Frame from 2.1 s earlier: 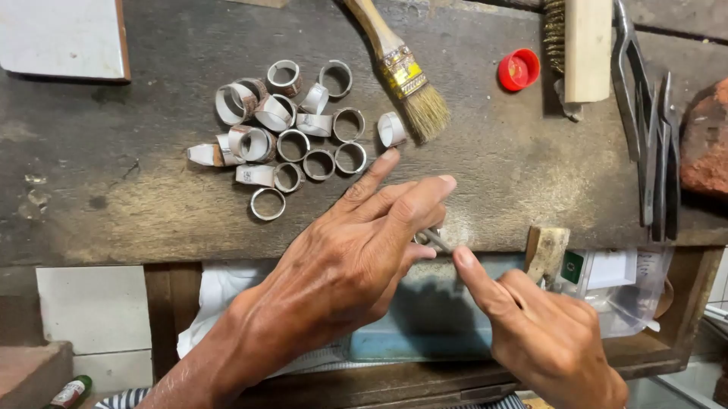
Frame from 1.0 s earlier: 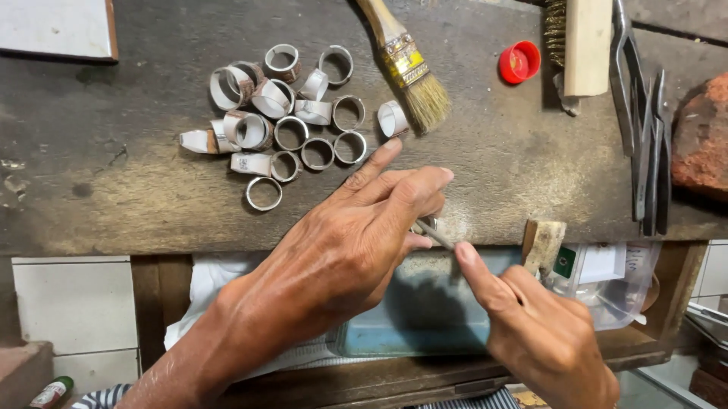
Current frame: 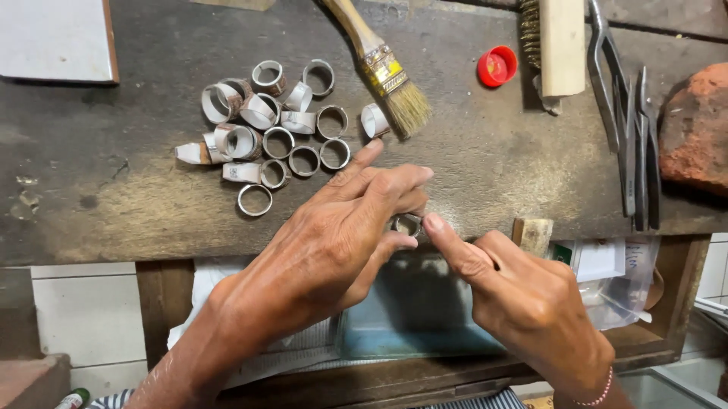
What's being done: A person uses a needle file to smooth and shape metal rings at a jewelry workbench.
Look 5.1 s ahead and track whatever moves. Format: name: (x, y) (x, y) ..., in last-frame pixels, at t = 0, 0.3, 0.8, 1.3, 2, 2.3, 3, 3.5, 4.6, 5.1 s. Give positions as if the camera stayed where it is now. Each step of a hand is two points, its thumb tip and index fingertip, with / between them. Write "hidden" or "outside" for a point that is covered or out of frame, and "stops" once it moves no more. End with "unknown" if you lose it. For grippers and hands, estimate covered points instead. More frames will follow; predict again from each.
metal needle file: (421, 222) (426, 227) (418, 221) (415, 221) (430, 240) (423, 229) (423, 233) (416, 220) (428, 238) (414, 226)
right hand: (485, 248)/(436, 223) (490, 260)/(445, 234) (476, 255)/(431, 227) (477, 251)/(426, 224) (498, 280)/(459, 254) (491, 267)/(446, 239) (485, 276)/(447, 247) (476, 257)/(434, 225) (491, 283)/(455, 254) (479, 254)/(434, 228)

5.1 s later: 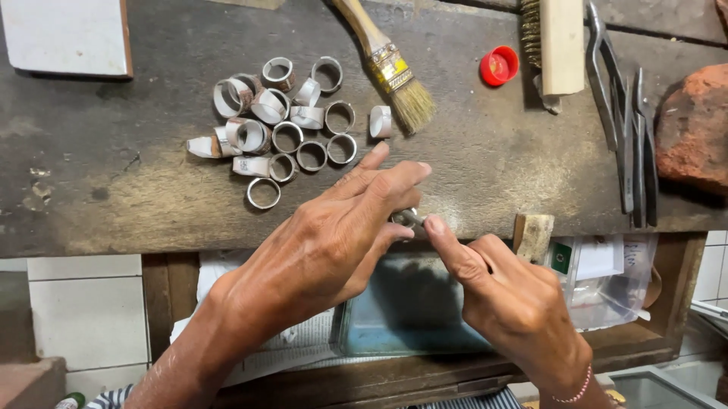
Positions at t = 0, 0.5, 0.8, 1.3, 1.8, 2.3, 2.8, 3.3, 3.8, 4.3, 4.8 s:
metal needle file: (416, 219) (413, 216) (418, 223) (419, 227) (420, 219) (413, 209) (476, 254) (496, 264) (501, 259) (504, 255) (490, 256)
wide silver ring: (404, 217) (402, 216) (400, 212) (402, 214) (403, 212) (410, 215) (463, 256) (485, 276) (486, 279) (485, 284) (488, 294)
left hand: (404, 226)/(423, 172) (407, 232)/(420, 151) (403, 225)/(418, 166) (408, 228)/(416, 170) (408, 226)/(417, 170) (411, 225)/(424, 169) (472, 278)/(477, 215) (486, 308)/(488, 247) (488, 311)/(495, 266) (487, 312)/(495, 273) (507, 331)/(496, 307)
right hand: (480, 247)/(437, 220) (482, 252)/(432, 223) (488, 260)/(444, 234) (495, 266)/(445, 239) (494, 253)/(448, 229) (483, 239)/(430, 212) (480, 282)/(477, 260) (486, 288)/(484, 276) (495, 286)/(486, 285) (500, 284)/(487, 287) (480, 287)/(480, 268)

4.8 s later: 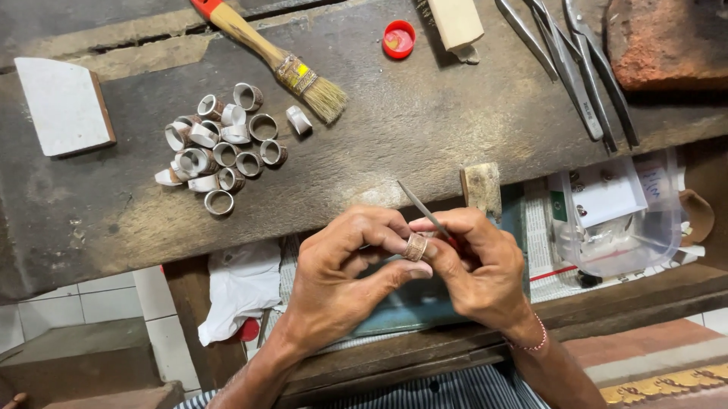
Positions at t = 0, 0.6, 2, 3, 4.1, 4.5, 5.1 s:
metal needle file: (427, 212) (435, 215) (426, 226) (409, 206) (382, 207) (366, 212) (349, 202)
wide silver ring: (416, 247) (423, 240) (407, 231) (332, 192) (321, 196) (323, 198) (315, 198)
left hand: (425, 274)/(406, 253) (420, 257)/(413, 245) (389, 237)/(399, 217) (344, 199)/(332, 163) (327, 204)/(319, 177) (325, 210)/(317, 182) (325, 208)/(311, 171)
right hand: (422, 243)/(420, 226) (430, 236)/(429, 224) (427, 241)/(435, 230) (435, 240)/(432, 208) (425, 239)/(404, 219) (426, 233)/(383, 221) (413, 224)/(364, 210)

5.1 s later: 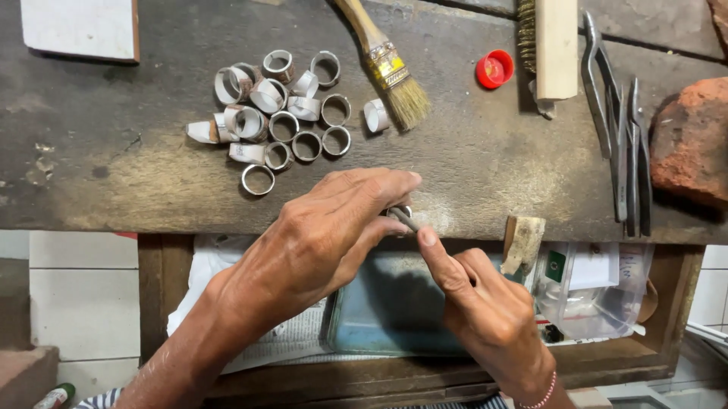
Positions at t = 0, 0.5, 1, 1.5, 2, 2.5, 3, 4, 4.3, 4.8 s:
metal needle file: (407, 220) (411, 225) (452, 228) (409, 224) (409, 226) (408, 218) (413, 225) (408, 216) (410, 215) (417, 221)
left hand: (403, 226)/(413, 186) (402, 225)/(412, 188) (399, 225)/(414, 167) (399, 223)/(411, 180) (394, 228)/(406, 184) (397, 228)/(409, 183) (387, 227)/(404, 185) (394, 222)/(411, 178) (397, 222)/(412, 178) (392, 228)/(411, 172)
right hand: (469, 261)/(429, 235) (473, 268)/(433, 244) (499, 274)/(478, 256) (470, 265)/(433, 238) (465, 263)/(430, 241) (461, 249)/(424, 227) (476, 267)/(436, 242) (467, 250)/(426, 226) (471, 251)/(429, 223) (477, 261)/(440, 239)

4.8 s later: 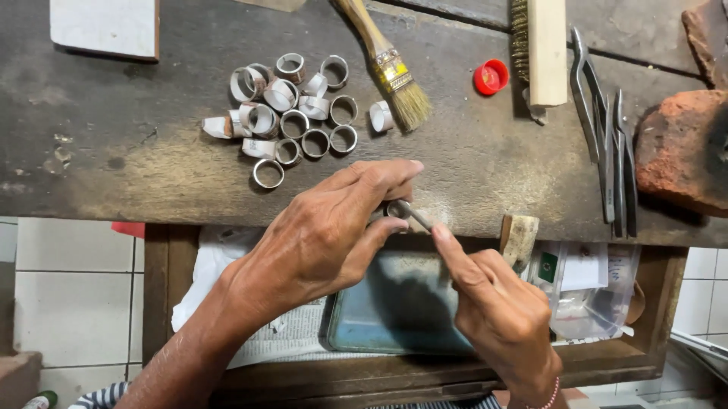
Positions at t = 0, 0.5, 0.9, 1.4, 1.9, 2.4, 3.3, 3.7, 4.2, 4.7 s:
metal needle file: (419, 217) (437, 230) (417, 224) (414, 224) (407, 214) (409, 216) (409, 221) (406, 221) (407, 210) (410, 221)
right hand: (476, 256)/(441, 233) (481, 272)/(463, 250) (468, 261)/(440, 237) (474, 263)/(442, 239) (463, 244)/(425, 218) (472, 253)/(431, 225) (463, 264)/(436, 236) (469, 261)/(431, 234) (463, 243)/(424, 216) (467, 262)/(435, 236)

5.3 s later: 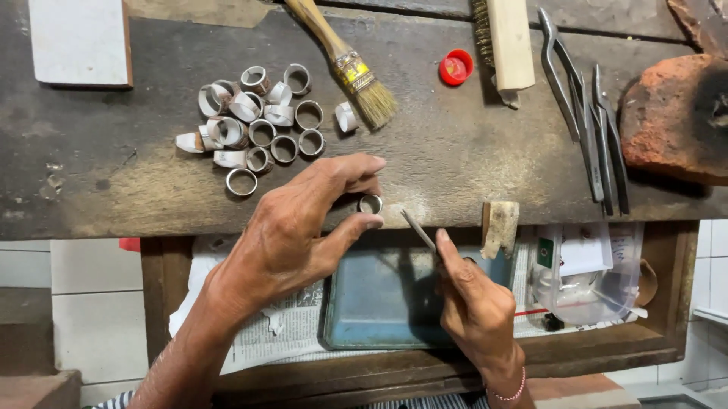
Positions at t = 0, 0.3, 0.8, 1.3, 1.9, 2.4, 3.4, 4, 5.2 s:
metal needle file: (422, 233) (430, 230) (462, 253) (452, 266) (451, 264) (455, 264) (447, 255) (437, 260) (438, 261)
wide silver ring: (370, 204) (375, 204) (455, 285) (446, 290) (448, 290) (450, 287) (437, 275) (396, 258) (438, 272)
left hand: (379, 219)/(380, 162) (384, 219)/(378, 167) (463, 299)/(465, 277) (463, 307)/(456, 268) (466, 301)/(464, 276) (462, 307)/(460, 275) (447, 294)/(442, 267) (406, 270)/(402, 254) (439, 284)/(445, 259)
right hand: (450, 269)/(446, 241) (454, 269)/(455, 244) (476, 281)/(461, 277) (460, 292)/(452, 285) (460, 289)/(448, 292) (460, 289)/(453, 291) (454, 280)/(444, 276) (443, 280)/(440, 269) (448, 275)/(453, 264)

